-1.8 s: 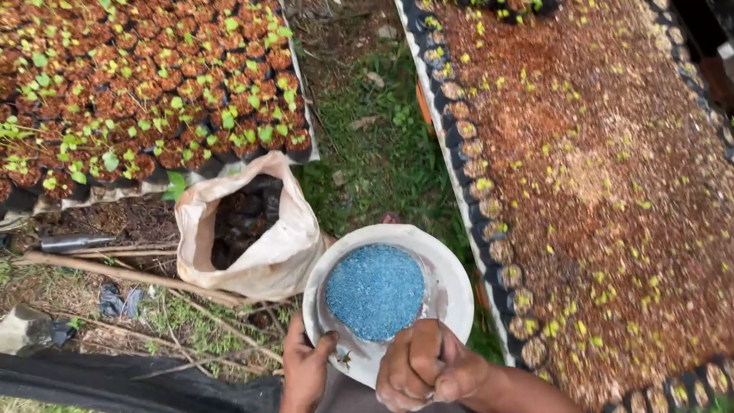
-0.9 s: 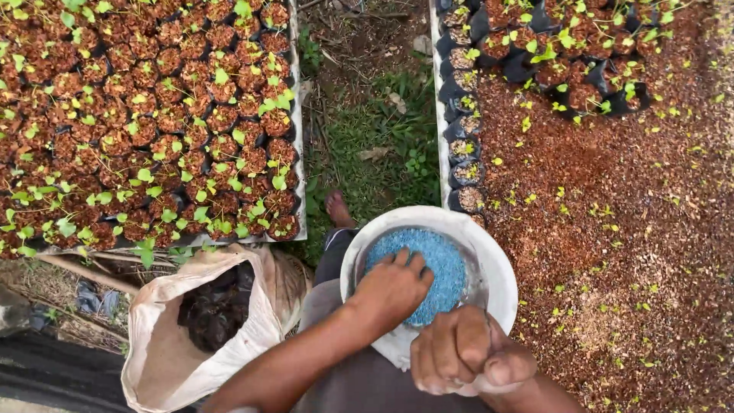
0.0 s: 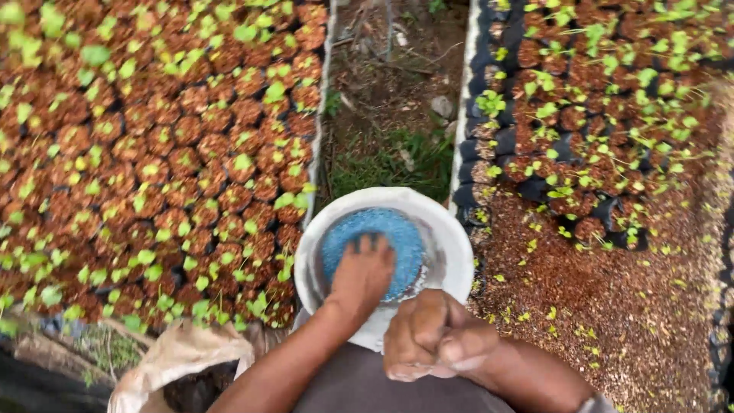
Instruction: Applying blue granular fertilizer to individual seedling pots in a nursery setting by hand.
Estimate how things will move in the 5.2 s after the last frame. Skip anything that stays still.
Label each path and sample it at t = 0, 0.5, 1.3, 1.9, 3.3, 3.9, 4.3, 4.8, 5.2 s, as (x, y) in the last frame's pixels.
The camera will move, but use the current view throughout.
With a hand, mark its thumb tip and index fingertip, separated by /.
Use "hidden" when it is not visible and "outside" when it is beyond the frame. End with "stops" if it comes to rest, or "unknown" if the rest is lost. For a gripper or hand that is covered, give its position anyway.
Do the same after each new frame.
white bucket of blue fertilizer granules: (384, 264) (452, 145) (319, 151) (239, 191) (234, 209) (252, 201) stops
left hand: (381, 264)/(387, 247) (379, 216)/(381, 209) (389, 165)/(381, 155) (293, 219)/(279, 215) (300, 289)/(295, 291) (283, 266)/(278, 264) (273, 274)/(269, 271) (254, 304)/(249, 303) (249, 306)/(243, 303)
right hand: (445, 354)/(451, 350) (481, 200)/(474, 217) (386, 141)/(421, 145) (288, 136)/(321, 116) (271, 184)/(319, 143) (301, 170)/(344, 146) (298, 173)/(345, 146) (298, 168)/(345, 142) (303, 172)/(341, 140)

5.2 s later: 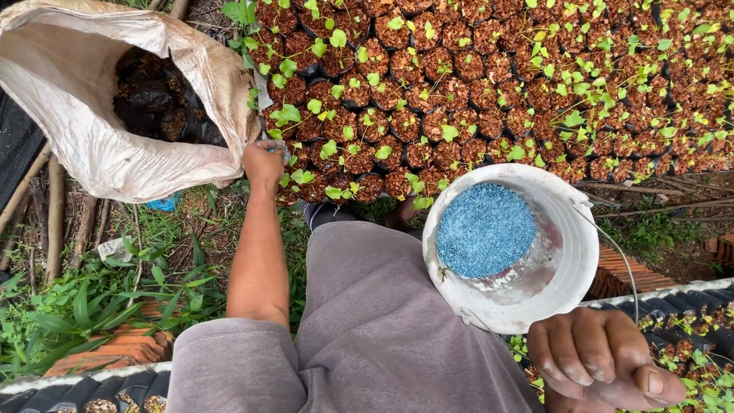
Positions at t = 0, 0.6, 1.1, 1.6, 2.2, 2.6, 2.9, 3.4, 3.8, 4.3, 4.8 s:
white bucket of blue fertilizer granules: (509, 247) (510, 253) (503, 247) (506, 251) (505, 246) (512, 245) (512, 241) (514, 235) (512, 237) (516, 254) (516, 270)
left hand: (281, 154)/(283, 145) (304, 139)/(302, 131) (258, 128)/(257, 117) (269, 99)/(268, 89) (293, 95)/(292, 86) (253, 75)/(253, 64) (246, 57)/(241, 43) (283, 41)/(282, 29) (311, 93)/(312, 85) (330, 115)/(337, 109) (320, 115)/(323, 109)
right hand: (641, 377)/(626, 365) (637, 381)/(623, 374) (629, 371)/(615, 368) (625, 377)/(608, 378) (622, 366)/(606, 373) (629, 370)/(605, 381) (610, 354)/(601, 376) (634, 365)/(601, 373) (624, 367)/(600, 378) (622, 388)/(600, 387) (617, 402)/(597, 395)

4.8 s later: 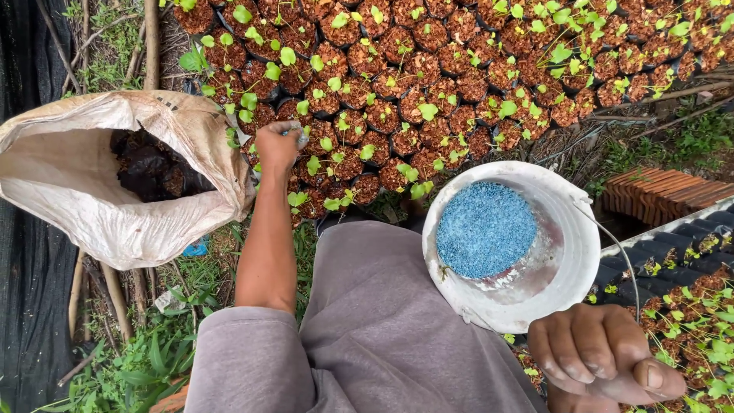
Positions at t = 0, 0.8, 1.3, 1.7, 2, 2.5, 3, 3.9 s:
white bucket of blue fertilizer granules: (510, 247) (514, 253) (519, 254) (533, 256) (542, 258) (558, 260) (568, 253) (547, 236)
left hand: (298, 132)/(298, 125) (342, 172)/(351, 167) (355, 176)/(365, 169) (369, 182)/(373, 175) (378, 180)/(386, 174) (376, 163)/(383, 151) (343, 142)/(351, 139) (310, 114)/(316, 109)
right hand: (638, 373)/(627, 361) (645, 385)/(629, 381) (648, 386)/(632, 374) (662, 388)/(640, 378) (669, 390)/(649, 383) (686, 385)/(661, 381) (687, 387)/(655, 381) (677, 351)/(653, 354)

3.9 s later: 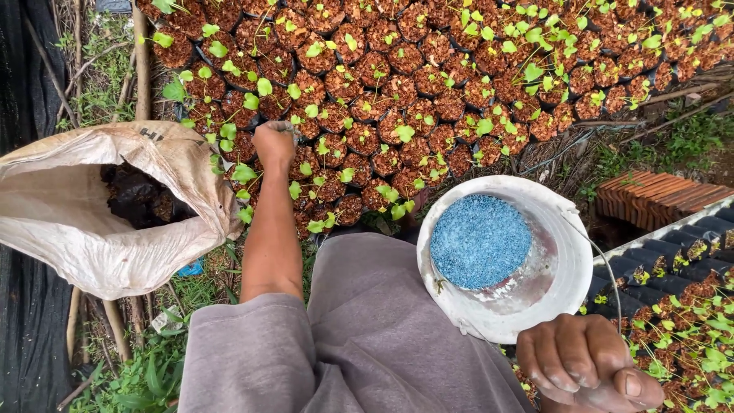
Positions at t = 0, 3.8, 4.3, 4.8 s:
white bucket of blue fertilizer granules: (505, 258) hidden hidden (459, 230)
left hand: (289, 135)/(295, 129) (179, 64)/(183, 39) (203, 74)/(205, 52) (231, 38)/(233, 17)

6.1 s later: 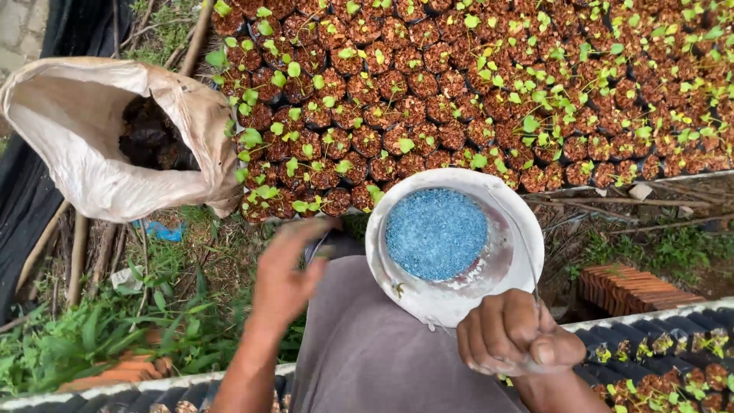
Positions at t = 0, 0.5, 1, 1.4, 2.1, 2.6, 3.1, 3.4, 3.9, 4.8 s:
white bucket of blue fertilizer granules: (454, 247) (520, 293) (573, 310) (606, 321) (606, 308) (573, 277) (565, 267) (557, 262) (551, 256) (545, 249)
left hand: (323, 258)/(324, 232) (486, 277)/(484, 278) (500, 285)/(496, 295) (515, 301)/(522, 297) (497, 243)/(506, 241) (380, 184)/(384, 177) (376, 189)/(379, 183) (367, 181)/(370, 175) (359, 169)/(363, 164) (336, 131)/(337, 125)
right hand: (538, 346)/(539, 349) (620, 381)/(600, 359) (669, 387)/(642, 368) (696, 396)/(661, 376) (716, 391)/(690, 385) (714, 379)/(690, 379) (698, 367)/(678, 376) (686, 360)/(666, 371) (677, 352)/(658, 364) (674, 337)/(656, 354)

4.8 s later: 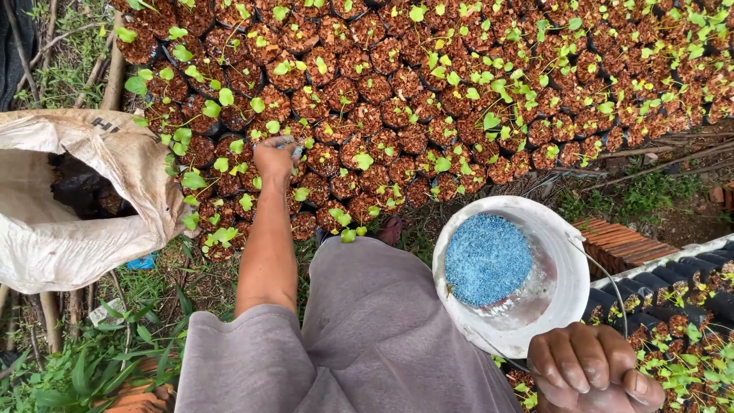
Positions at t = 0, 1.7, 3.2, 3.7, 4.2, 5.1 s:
white bucket of blue fertilizer granules: (510, 275) hidden (636, 348) (684, 366) (704, 382) (622, 356)
left hand: (292, 146)/(291, 140) (249, 61)/(249, 46) (505, 322)/(518, 291) (523, 320)/(532, 295) (525, 314)/(537, 297) (523, 289)/(516, 290)

